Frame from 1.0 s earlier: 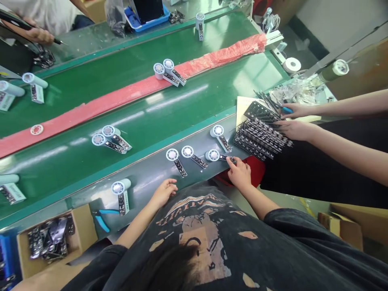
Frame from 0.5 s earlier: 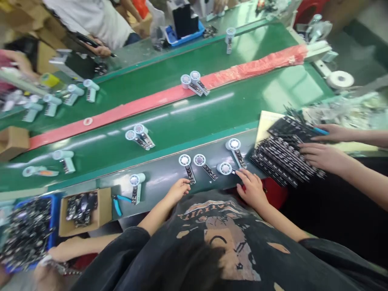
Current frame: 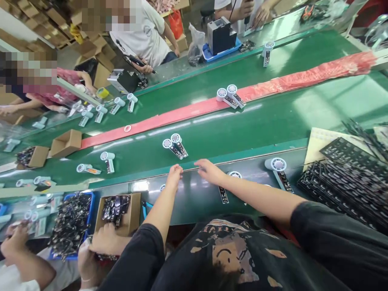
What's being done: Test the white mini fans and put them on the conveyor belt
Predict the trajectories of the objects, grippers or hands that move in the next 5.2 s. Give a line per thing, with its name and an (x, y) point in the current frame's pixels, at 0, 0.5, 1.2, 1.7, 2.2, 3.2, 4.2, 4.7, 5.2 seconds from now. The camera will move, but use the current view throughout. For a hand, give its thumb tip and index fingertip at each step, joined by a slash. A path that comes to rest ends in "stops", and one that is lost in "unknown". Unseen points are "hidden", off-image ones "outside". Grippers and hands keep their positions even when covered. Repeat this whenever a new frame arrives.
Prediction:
white mini fan with exposed circuit board: (172, 148) (173, 149) (181, 194) (243, 242) outside outside hidden outside outside
white mini fan with exposed circuit board: (179, 145) (183, 148) (207, 187) (269, 226) (283, 253) (289, 284) outside outside outside
left hand: (183, 166)/(181, 165) (187, 153)/(186, 155) (187, 197)/(189, 189) (225, 221)/(218, 199) (244, 241)/(227, 208) (248, 258)/(232, 220) (251, 259)/(233, 217) (247, 255)/(232, 216) (251, 260)/(234, 220)
right hand: (199, 171)/(193, 166) (184, 153)/(185, 154) (203, 194)/(203, 178) (240, 215)/(232, 192) (253, 227)/(237, 197) (259, 242)/(241, 208) (267, 249)/(248, 212) (265, 249)/(243, 210) (270, 258)/(247, 218)

